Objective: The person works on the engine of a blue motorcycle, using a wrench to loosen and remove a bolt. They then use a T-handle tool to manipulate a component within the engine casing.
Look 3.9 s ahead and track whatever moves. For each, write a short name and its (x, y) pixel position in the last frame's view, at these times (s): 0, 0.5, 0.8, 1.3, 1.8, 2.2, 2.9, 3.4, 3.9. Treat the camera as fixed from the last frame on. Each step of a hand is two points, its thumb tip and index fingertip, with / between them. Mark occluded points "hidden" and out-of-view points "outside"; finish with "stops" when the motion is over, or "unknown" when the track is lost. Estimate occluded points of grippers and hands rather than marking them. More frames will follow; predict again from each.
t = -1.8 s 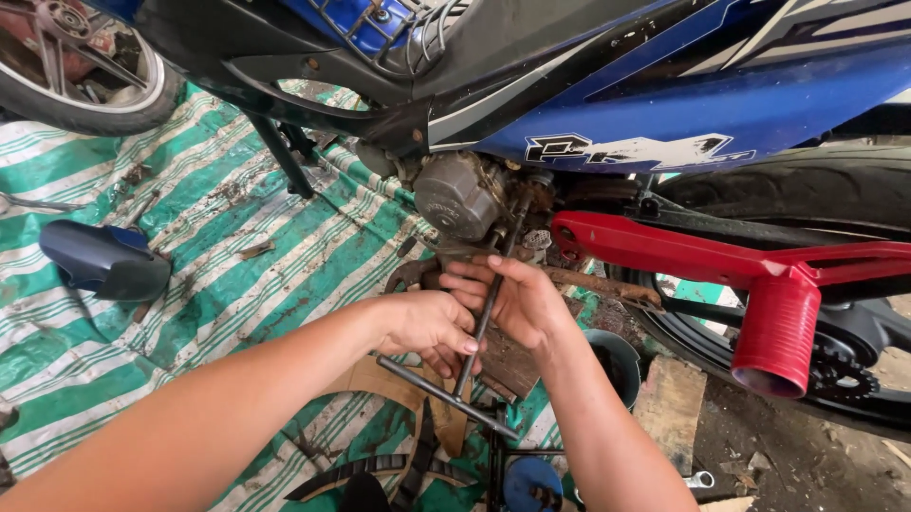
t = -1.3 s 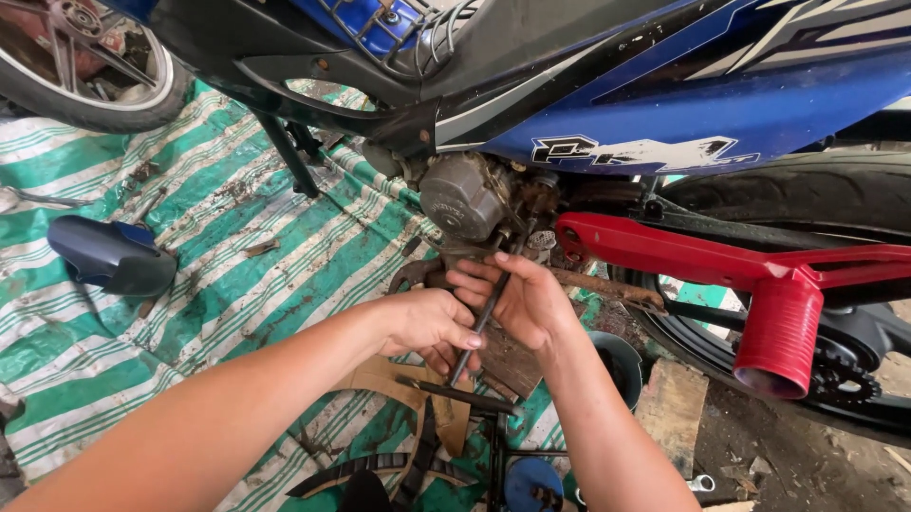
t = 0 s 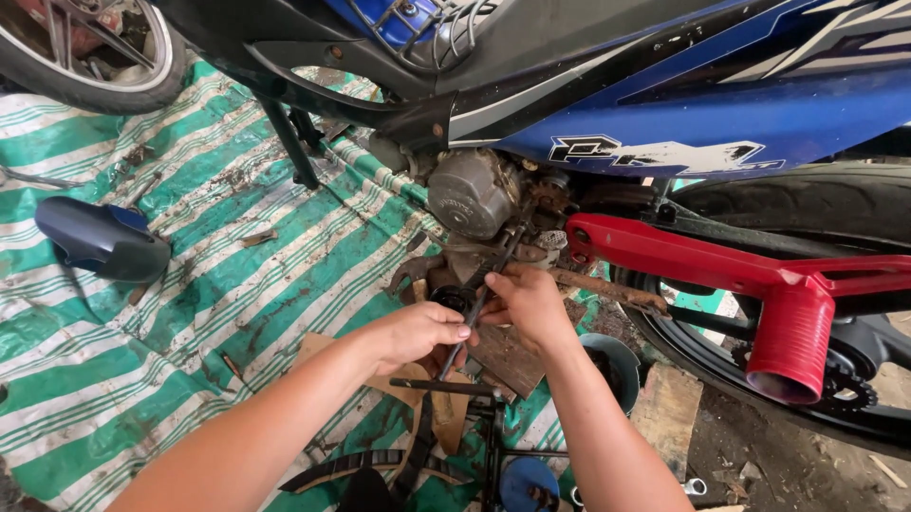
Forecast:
dark metal T-handle socket wrench: (474, 313) (473, 311) (473, 309) (476, 308) (479, 308) (481, 306) (484, 305) (498, 308) (501, 309)
left hand: (467, 331)/(465, 346) (467, 331)/(465, 345) (466, 333)/(462, 349) (465, 334)/(461, 351) (471, 345)/(462, 348) (452, 349)/(468, 348) (463, 349)/(469, 349) (493, 341)/(496, 343) (495, 344)/(495, 352)
right hand: (493, 277)/(500, 273) (492, 275)/(501, 271) (491, 277)/(502, 272) (490, 278)/(501, 273) (495, 276)/(504, 269) (503, 276)/(504, 265) (503, 271)/(500, 260) (521, 268)/(510, 253) (515, 273)/(508, 257)

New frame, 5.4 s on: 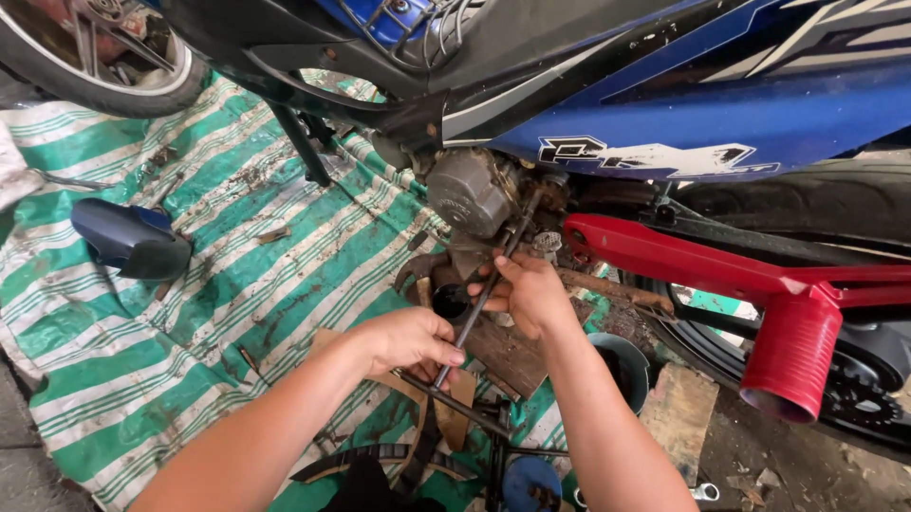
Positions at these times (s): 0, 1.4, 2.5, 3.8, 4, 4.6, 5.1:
dark metal T-handle socket wrench: (481, 302) (489, 305) (502, 329) (502, 328) (499, 322) (489, 318) (488, 309)
left hand: (461, 362)/(453, 358) (475, 359)/(467, 350) (493, 371)/(487, 368) (497, 370)/(492, 366) (491, 367)/(483, 363) (486, 356)/(485, 354) (480, 351)/(475, 348)
right hand: (504, 256)/(499, 251) (501, 251)/(496, 260) (501, 279)/(509, 291) (510, 283)/(511, 285) (508, 281)/(508, 284) (508, 272)/(502, 277) (510, 268)/(499, 273)

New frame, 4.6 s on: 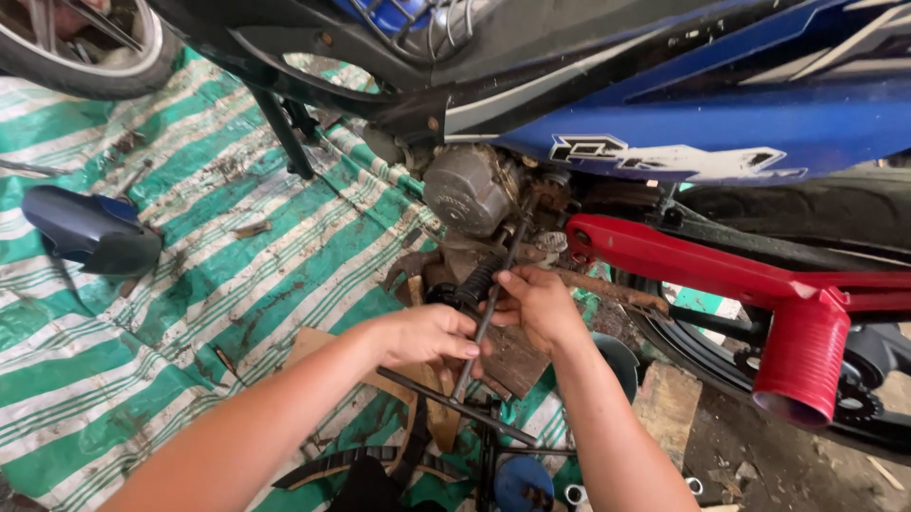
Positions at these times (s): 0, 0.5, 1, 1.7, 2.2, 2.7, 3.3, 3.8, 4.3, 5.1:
dark metal T-handle socket wrench: (485, 317) (484, 308) (487, 310) (489, 313) (495, 321) (499, 315) (479, 343) (415, 337) (364, 375) (504, 354)
left hand: (484, 356)/(482, 355) (478, 352)/(471, 348) (481, 351)/(470, 347) (485, 356)/(477, 354) (484, 363)/(483, 358) (502, 360)/(491, 357) (469, 409)/(463, 419) (428, 400)/(438, 412) (386, 416)/(364, 438) (514, 310)/(521, 299)
right hand: (504, 271)/(496, 276) (506, 267)/(494, 272) (504, 263)/(492, 273) (511, 260)/(497, 270) (522, 266)/(510, 272) (522, 269)/(508, 275) (494, 310)/(483, 317) (425, 396)/(423, 386) (418, 464)/(414, 458) (475, 403)/(472, 399)

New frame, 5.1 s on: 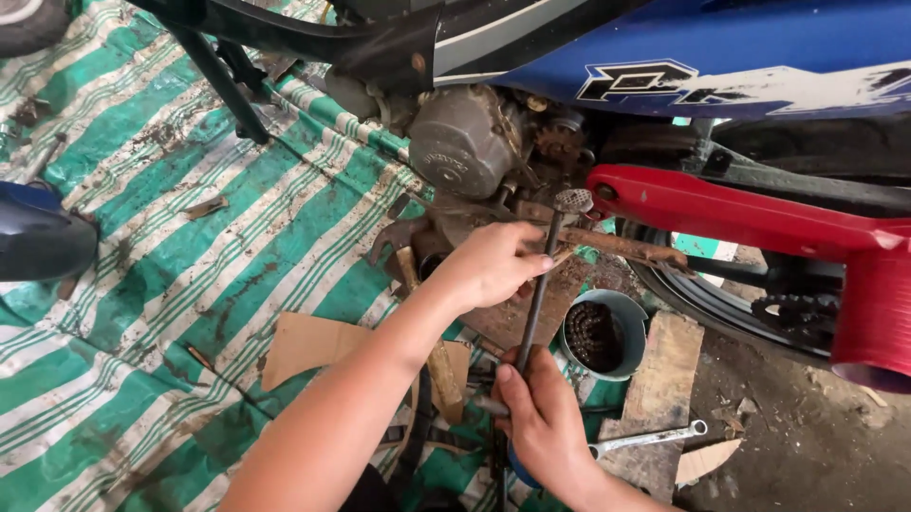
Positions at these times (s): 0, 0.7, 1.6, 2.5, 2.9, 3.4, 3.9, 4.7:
dark metal T-handle socket wrench: (532, 316) (529, 310) (529, 311) (533, 307) (525, 274) (516, 273) (524, 284) (517, 281)
left hand: (543, 266)/(545, 253) (535, 262)/(530, 268) (551, 240)/(555, 242) (562, 227)/(535, 249) (511, 170)/(541, 118) (510, 176)/(537, 115) (524, 161)/(538, 117) (558, 125)/(525, 149)
right hand: (505, 371)/(500, 367) (501, 374)/(504, 368) (530, 346)/(499, 341) (508, 382)/(498, 400) (479, 388)/(481, 399) (470, 395)/(473, 378) (487, 420)/(483, 397) (472, 378)/(487, 381)

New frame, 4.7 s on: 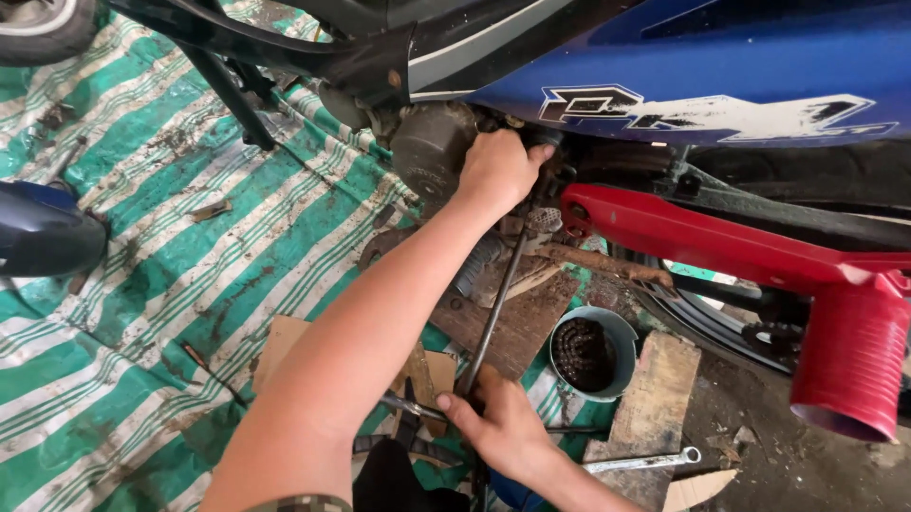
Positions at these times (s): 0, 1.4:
dark metal T-handle socket wrench: (498, 303) (466, 303)
left hand: (545, 148)/(513, 171) (498, 231)/(487, 217)
right hand: (446, 400)/(463, 403) (402, 413)/(437, 404)

